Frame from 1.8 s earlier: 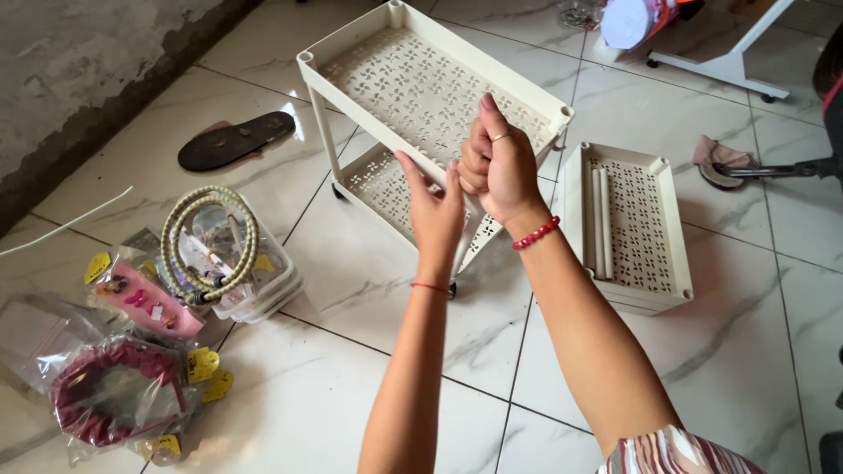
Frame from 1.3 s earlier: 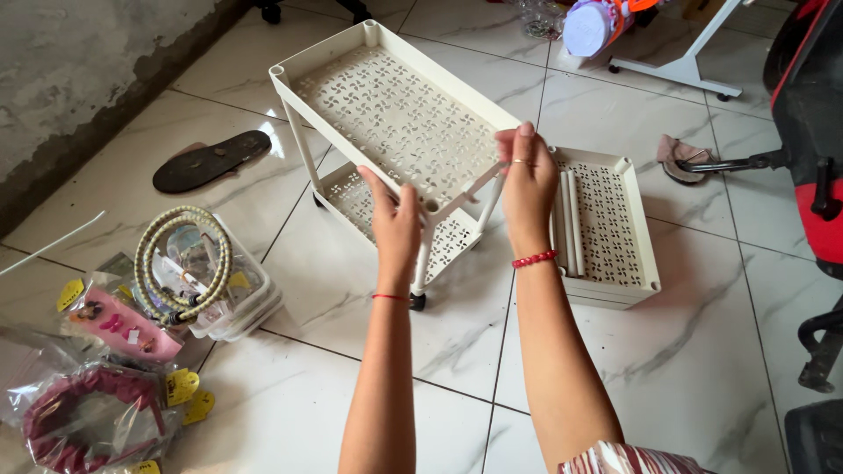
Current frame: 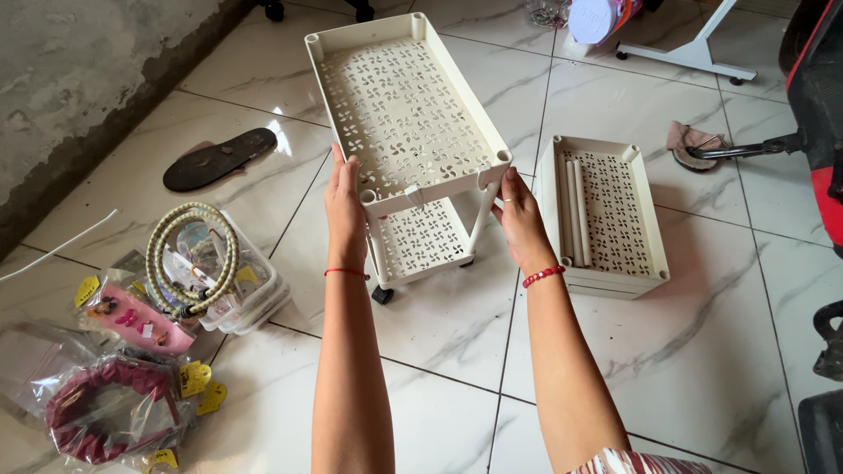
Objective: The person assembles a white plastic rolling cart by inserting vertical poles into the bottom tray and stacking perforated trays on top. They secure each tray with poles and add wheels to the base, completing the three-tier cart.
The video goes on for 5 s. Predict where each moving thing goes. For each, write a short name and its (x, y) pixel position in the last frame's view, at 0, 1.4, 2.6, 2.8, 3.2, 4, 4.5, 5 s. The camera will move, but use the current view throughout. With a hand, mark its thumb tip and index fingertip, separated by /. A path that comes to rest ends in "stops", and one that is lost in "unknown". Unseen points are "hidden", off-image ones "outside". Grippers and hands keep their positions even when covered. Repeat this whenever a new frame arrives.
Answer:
white plastic rolling cart: (408, 142) (410, 140) (442, 134) (432, 132) (426, 134) (419, 134) stops
left hand: (351, 162)/(340, 146) (430, 168)/(430, 170) (396, 158)/(364, 121) (388, 161)/(373, 125) (389, 163)/(374, 125) (373, 159)/(388, 144) (396, 164)/(388, 152) (396, 169)/(386, 152)
right hand: (509, 175)/(496, 167) (449, 205)/(448, 193) (426, 219)/(423, 203) (441, 199)/(420, 197) (430, 170)/(410, 183) (419, 72)/(441, 127) (440, 22)/(456, 89) (406, 95)/(421, 146)

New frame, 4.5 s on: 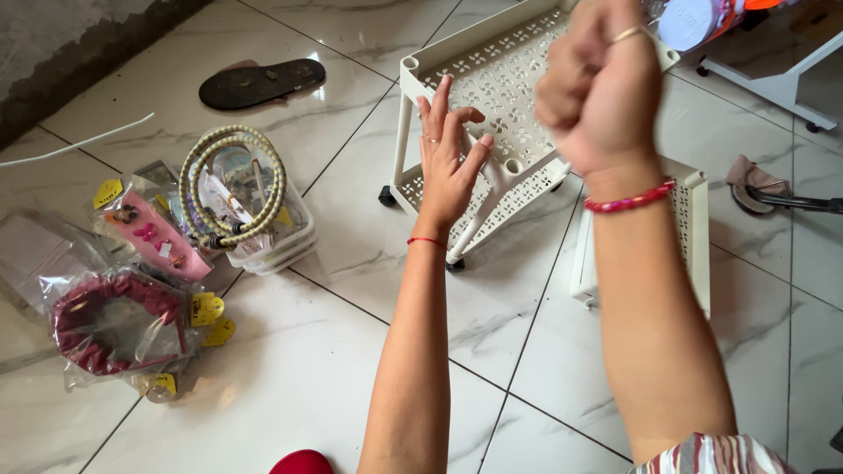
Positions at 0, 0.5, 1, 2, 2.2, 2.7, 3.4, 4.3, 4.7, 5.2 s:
white plastic rolling cart: (519, 113) (528, 115) (540, 118) (538, 120) (541, 123) (540, 127) (530, 124) (506, 127) (494, 124) (490, 123)
left hand: (487, 140)/(480, 125) (486, 145)/(479, 124) (488, 146)/(485, 125) (551, 179)/(570, 141) (542, 175)/(566, 142) (507, 155)/(513, 147) (496, 161)/(519, 139) (494, 148)/(505, 142) (585, 180)/(590, 177) (578, 180)/(586, 179)
right hand: outside/(611, 74) (538, 67)/(532, 128) (529, 80)/(521, 142) (607, 132)/(597, 123) (599, 139)/(589, 128) (571, 155)/(558, 137) (613, 144)/(610, 127) (613, 185)/(607, 168) (589, 199)/(581, 182) (581, 199)/(570, 183)

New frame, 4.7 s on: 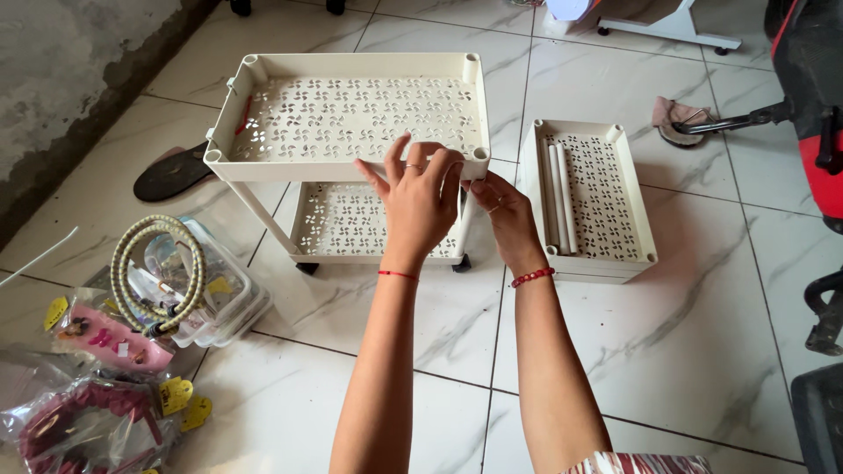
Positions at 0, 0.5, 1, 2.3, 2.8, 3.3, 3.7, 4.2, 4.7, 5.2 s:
white plastic rolling cart: (361, 147) (358, 148) (351, 145) (397, 124) (398, 124) (399, 120) (404, 117) (404, 124) (405, 137) (399, 132)
left hand: (454, 173)/(458, 169) (449, 175)/(456, 171) (418, 173)/(422, 165) (407, 154)/(418, 147) (407, 148)/(418, 142) (404, 150)/(415, 140) (414, 151)/(416, 140) (461, 183)/(424, 157) (486, 178)/(461, 161) (500, 156)/(479, 142)
right hand: (476, 186)/(470, 171) (469, 188)/(461, 175) (456, 193)/(448, 177) (482, 167)/(468, 156) (498, 1)/(506, 80) (477, 20)/(482, 91) (433, 79)/(443, 134) (450, 81)/(453, 134) (541, 101)/(515, 146) (576, 112)/(555, 141)

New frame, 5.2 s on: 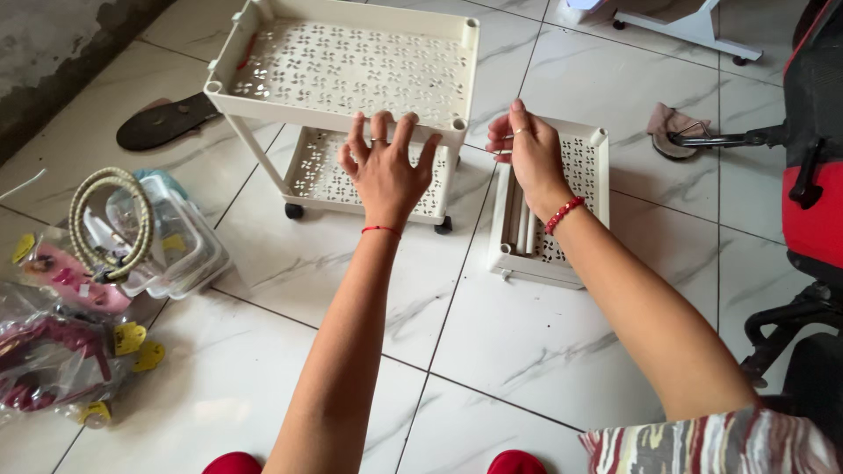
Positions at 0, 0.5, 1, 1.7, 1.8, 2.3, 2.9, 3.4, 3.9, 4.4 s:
bunch of white plastic poles: (522, 217) (522, 217) (522, 217) (522, 217) (522, 217) (522, 217) (522, 217) (528, 183) stops
white plastic pole: (532, 224) (532, 224) (532, 224) (532, 224) (532, 224) (532, 224) (532, 224) (532, 224) (552, 188) (552, 186)
left hand: (434, 140)/(414, 122) (442, 127)/(430, 100) (512, 199)/(505, 168) (536, 222)/(521, 196) (530, 221)/(516, 196) (530, 219)/(516, 196) (523, 223)/(510, 189) (520, 210)/(505, 195) (533, 198)/(516, 205) (546, 206)/(525, 214)
right hand: (516, 104)/(497, 132) (536, 127)/(518, 151) (579, 137)/(558, 161) (563, 181)/(550, 195) (557, 186)/(546, 198) (552, 185)/(538, 197) (545, 180)/(539, 202) (556, 184)/(548, 203) (551, 183)/(550, 211) (536, 189)/(535, 201)

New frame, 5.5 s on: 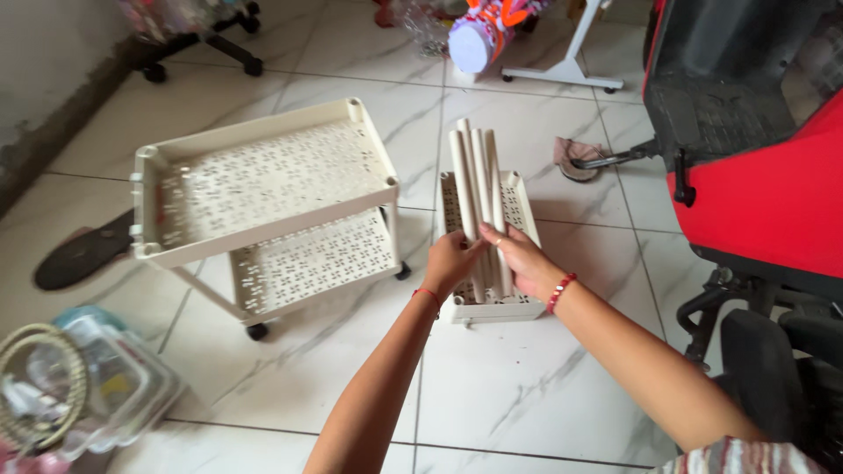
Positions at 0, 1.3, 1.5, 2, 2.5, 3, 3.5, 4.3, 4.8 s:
white plastic rolling cart: (279, 211) (279, 211) (279, 211) (279, 211) (279, 211) (262, 223) (263, 213) (273, 208) (271, 207)
bunch of white plastic poles: (473, 208) (275, 186) (249, 181) (250, 197) (243, 191) (247, 178) stops
white plastic pole: (498, 211) (255, 181) (212, 169) (194, 174) (209, 169) (275, 90) (406, 97) (405, 128) (379, 117)
left hand: (486, 240)/(474, 247) (317, 204)/(328, 206) (291, 186)/(316, 181) (293, 184)/(307, 172) (271, 194)/(299, 180) (288, 216)/(290, 195) (300, 224)/(300, 221) (345, 221)/(325, 208) (382, 202)/(374, 198)
right hand: (485, 227)/(477, 226) (284, 190)/(294, 202) (245, 175)/(269, 190) (237, 186)/(267, 188) (248, 180)/(259, 158) (291, 99)/(298, 109) (422, 75)/(428, 98) (399, 122)/(409, 125) (370, 105)/(380, 98)

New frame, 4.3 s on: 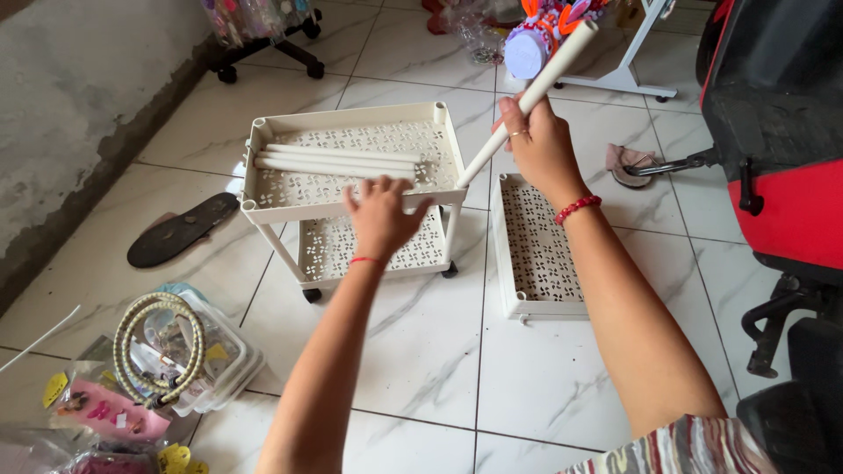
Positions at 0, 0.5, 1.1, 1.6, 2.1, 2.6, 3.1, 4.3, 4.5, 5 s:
white plastic pole: (523, 105) (497, 96) (479, 93) (477, 80) (485, 81) (487, 84) (490, 80) (479, 93) stops
left hand: (429, 199)/(409, 188) (464, 183)/(455, 179) (463, 184)/(456, 174) (468, 174)/(456, 172) (468, 174)/(457, 171) (463, 182)/(457, 173) (469, 180)/(459, 170) (466, 176)/(457, 172) (461, 187)/(458, 182) (464, 187)/(458, 175)
right hand: (503, 103)/(506, 107) (479, 86)/(482, 81) (460, 75)/(459, 113) (450, 83)/(479, 110) (457, 92)/(484, 113) (458, 75)/(468, 93) (472, 64)/(473, 109) (453, 95)/(462, 118) (454, 102)/(461, 112) (466, 87)/(463, 125)

